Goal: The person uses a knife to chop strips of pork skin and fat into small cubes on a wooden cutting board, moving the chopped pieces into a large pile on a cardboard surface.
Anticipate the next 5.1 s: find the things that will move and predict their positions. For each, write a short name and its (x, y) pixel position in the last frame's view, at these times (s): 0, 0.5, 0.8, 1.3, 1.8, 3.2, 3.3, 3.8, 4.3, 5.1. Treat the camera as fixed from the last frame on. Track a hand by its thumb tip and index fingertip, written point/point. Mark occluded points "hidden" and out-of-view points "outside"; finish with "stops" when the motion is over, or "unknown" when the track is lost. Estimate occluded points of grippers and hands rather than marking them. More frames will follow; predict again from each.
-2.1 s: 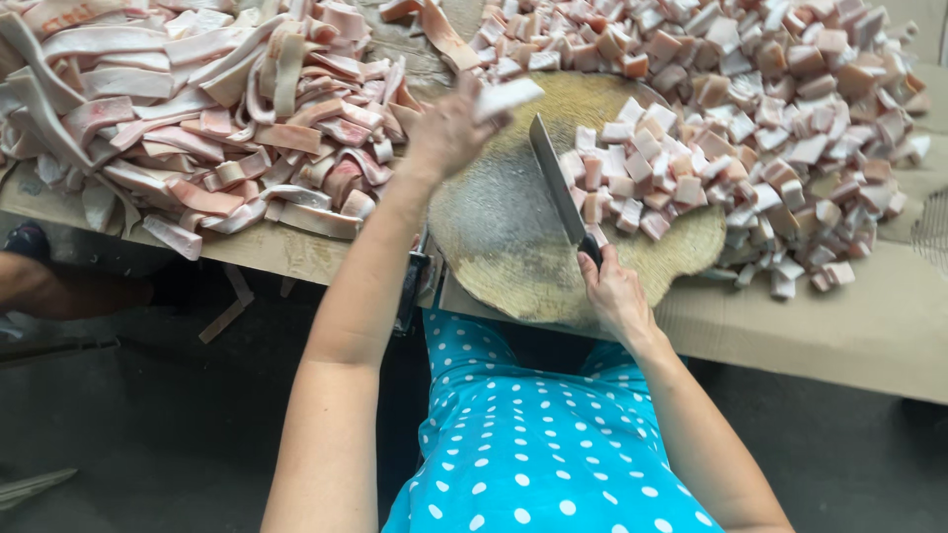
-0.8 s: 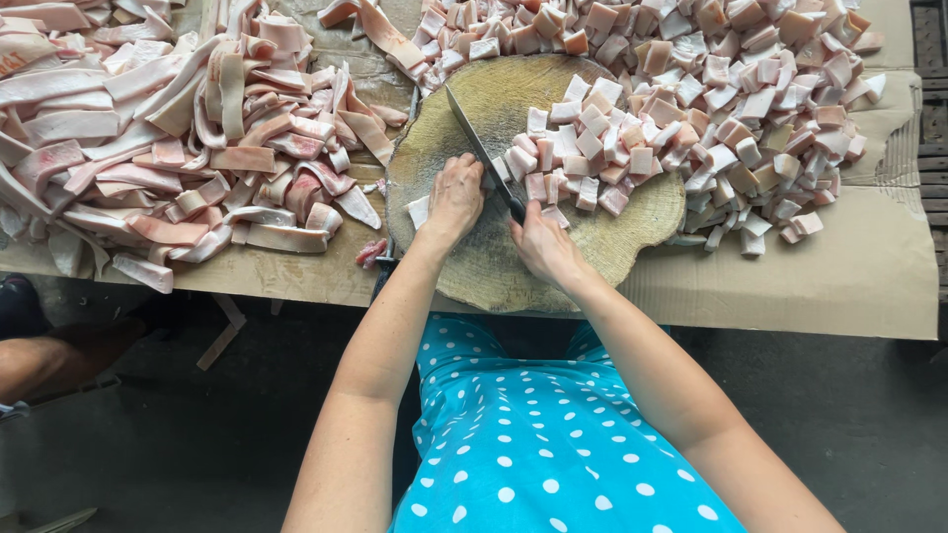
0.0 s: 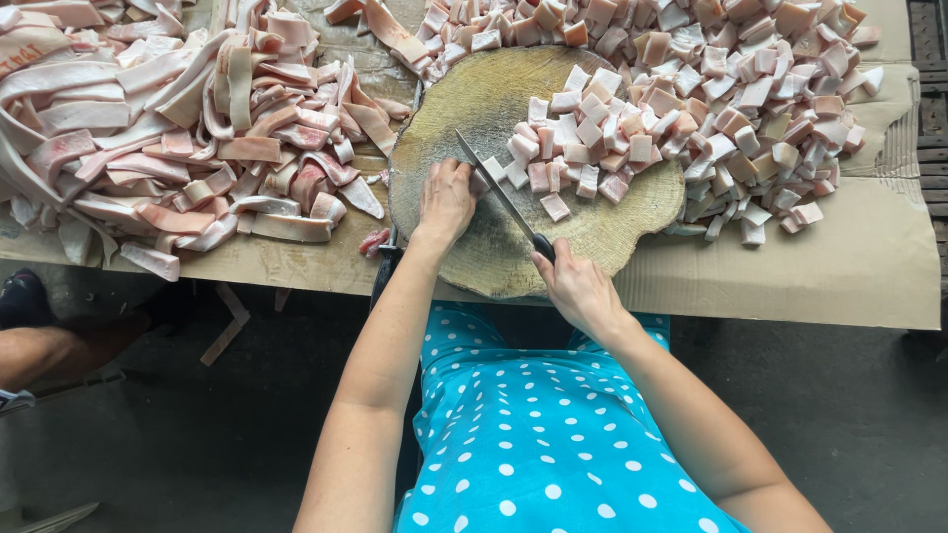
kitchen knife with black handle: (508, 204) (485, 175) (459, 134) (528, 178) (510, 209) (510, 224) (512, 227) (477, 183) (452, 151) (568, 146)
short white pork fat strip: (474, 179) (474, 181) (473, 176) (468, 185) (479, 180) (473, 178) (472, 179) (469, 182) (465, 173) (527, 133)
left hand: (471, 190)/(470, 167) (469, 190)/(469, 180) (469, 189)/(470, 174) (466, 202)/(462, 174) (472, 193)/(477, 179) (461, 183)/(462, 173) (459, 183)/(462, 175) (455, 190)/(460, 182) (460, 183)/(459, 176) (535, 146)/(529, 116)
right hand: (535, 255)/(558, 252) (513, 233)/(532, 230) (488, 194)/(508, 190) (550, 236)/(569, 232) (536, 268)/(556, 260) (540, 281)/(559, 273) (541, 284)/(559, 274) (506, 238)/(522, 232) (474, 194)/(491, 180) (589, 196)/(610, 190)

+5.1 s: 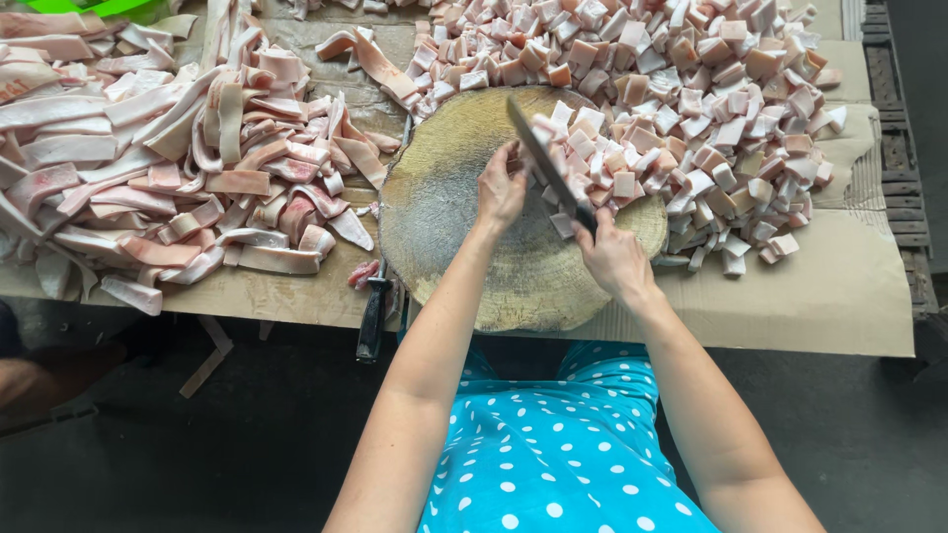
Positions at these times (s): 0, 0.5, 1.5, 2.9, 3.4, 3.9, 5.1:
kitchen knife with black handle: (554, 175) (489, 161) (463, 148) (555, 198) (545, 215) (564, 200) (516, 191)
long pink pork skin strip: (384, 68) (384, 68) (375, 83) (463, 184) (444, 200) (456, 209) (455, 227)
left hand: (523, 174)/(517, 145) (436, 147)/(431, 141) (393, 122)/(374, 110) (423, 195)/(418, 170) (461, 233)/(460, 216) (500, 193)/(500, 187) (507, 212)/(509, 212)
right hand: (575, 223)/(595, 217) (513, 209)/(535, 210) (485, 203)/(505, 210) (569, 256)/(586, 258) (557, 268)/(578, 265) (577, 259)/(588, 266) (540, 247)/(558, 237)

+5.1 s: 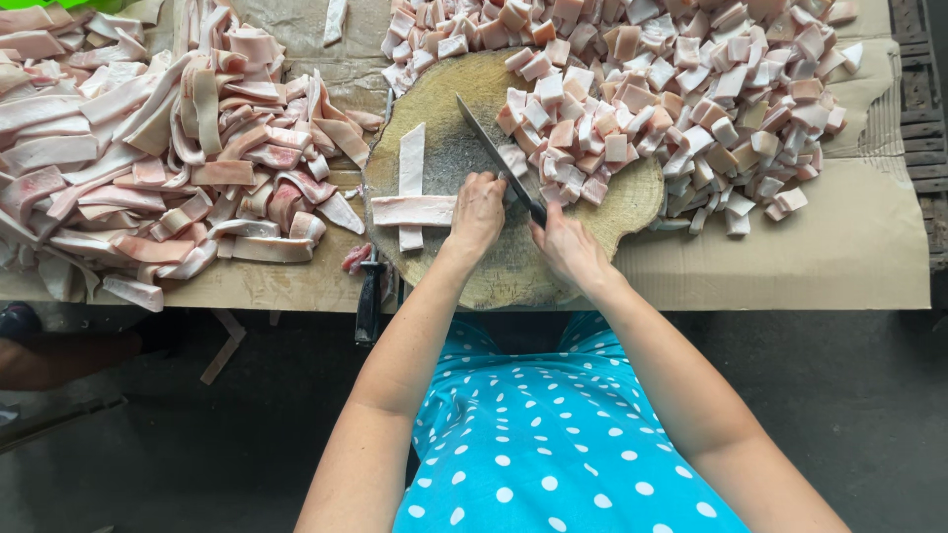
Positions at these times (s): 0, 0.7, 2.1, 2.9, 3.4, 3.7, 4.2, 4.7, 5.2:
kitchen knife with black handle: (505, 167) (508, 212) (494, 165) (520, 213) (485, 159) (478, 142) (544, 177) (525, 220) (488, 164)
long pink pork skin strip: (443, 209) (438, 215) (450, 209) (466, 188) (477, 186) (471, 190) (480, 179) (478, 181) (481, 187)
left hand: (500, 190)/(501, 189) (478, 208)/(458, 186) (450, 200)/(463, 169) (466, 164)/(473, 167) (469, 176)/(477, 169) (476, 181)/(468, 167) (468, 174)/(471, 164) (466, 175)/(479, 168) (465, 179)/(484, 168)
right hand: (534, 223)/(552, 210) (540, 265)/(562, 259) (529, 218)/(548, 213) (549, 271)/(571, 263) (514, 215)/(533, 207) (507, 197)/(525, 193) (567, 234)/(589, 232) (549, 272)/(571, 265) (520, 222)/(536, 213)

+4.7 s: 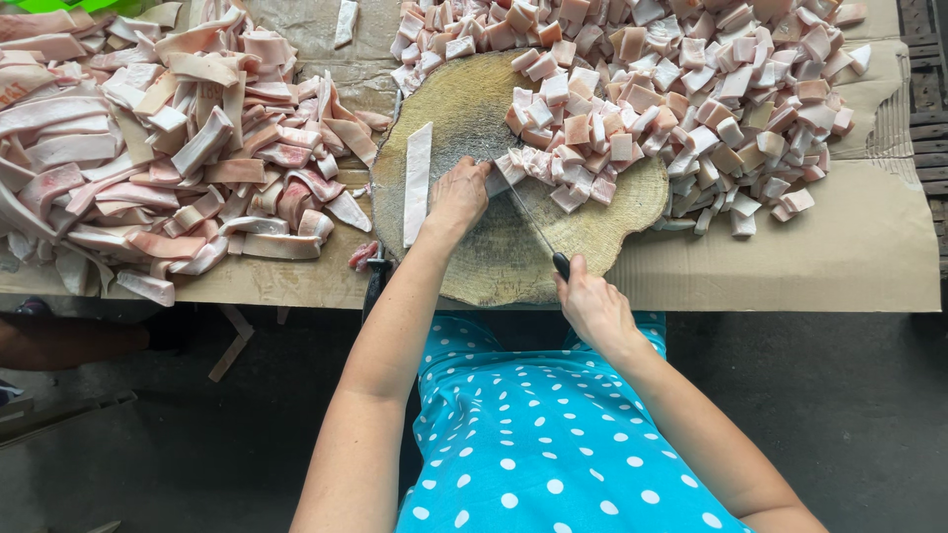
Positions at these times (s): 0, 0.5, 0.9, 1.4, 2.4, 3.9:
kitchen knife with black handle: (533, 222) (496, 166) (513, 160) (529, 213) (478, 142) (506, 199)
left hand: (474, 176)/(487, 169) (472, 180)/(492, 169) (480, 188)/(467, 164) (474, 174)/(483, 163) (476, 175)/(485, 166) (467, 179)/(481, 173)
right hand: (556, 275)/(578, 269) (528, 224)/(544, 216) (539, 214)/(558, 209) (557, 273)/(579, 267) (503, 191)/(520, 183) (533, 261)/(551, 256)

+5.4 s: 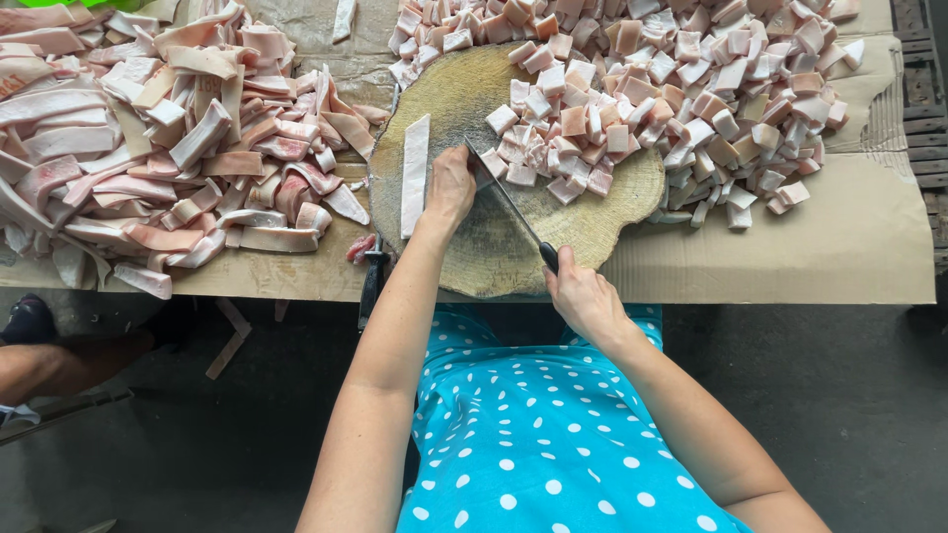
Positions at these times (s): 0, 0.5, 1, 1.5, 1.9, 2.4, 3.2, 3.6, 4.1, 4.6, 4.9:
kitchen knife with black handle: (514, 210) (483, 166) (488, 126) (504, 170) (534, 174) (537, 175) (487, 181) (458, 135) (546, 167) (509, 210) (495, 194)
flat white pork fat strip with slanted end: (415, 175) (415, 175) (415, 175) (420, 178) (435, 153) (466, 181) (444, 200) (438, 195) (452, 189) (464, 179) (467, 181)
left hand: (456, 166)/(465, 157) (464, 180)/(474, 172) (463, 160)/(468, 158) (417, 182)/(396, 169) (444, 166)/(435, 166) (465, 198)/(448, 168) (461, 185)/(471, 175) (465, 189)/(471, 167) (450, 205)/(434, 185) (462, 179)/(460, 171) (460, 182)/(465, 172)
right hand: (546, 271)/(564, 261) (516, 227)/(530, 219) (513, 174)/(521, 165) (534, 228)/(551, 227) (556, 231)/(577, 230) (556, 234)/(574, 239) (517, 239)/(537, 233) (487, 188)/(507, 183) (568, 224)/(587, 224) (539, 267)/(560, 261) (524, 255)/(544, 248)

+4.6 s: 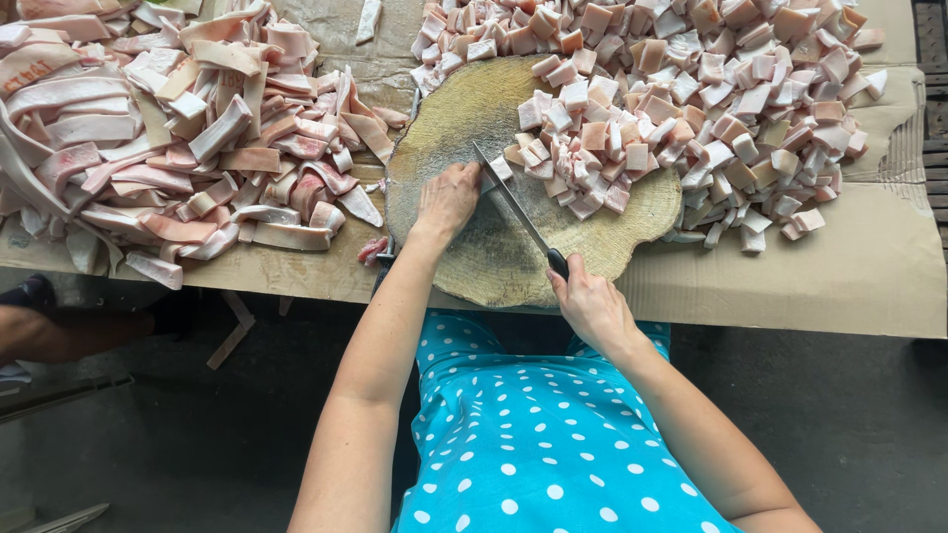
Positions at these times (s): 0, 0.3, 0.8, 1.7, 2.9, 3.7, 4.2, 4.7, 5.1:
kitchen knife with black handle: (523, 215) (509, 199) (471, 159) (520, 202) (496, 156) (514, 221) (477, 161) (520, 133) (514, 145)
left hand: (476, 182)/(475, 175) (475, 186)/(480, 176) (468, 181)/(471, 181) (469, 168)/(475, 163) (451, 176)/(447, 149) (471, 183)/(472, 175) (475, 189)/(475, 177) (484, 180)/(477, 156) (473, 161)/(473, 142)
right hand: (550, 272)/(571, 268) (536, 260)/(555, 254) (495, 203)/(512, 202) (549, 261)/(570, 256) (525, 207)/(542, 209) (541, 281)/(562, 275) (504, 215)/(522, 213) (543, 191)/(554, 199) (539, 213)/(559, 212)

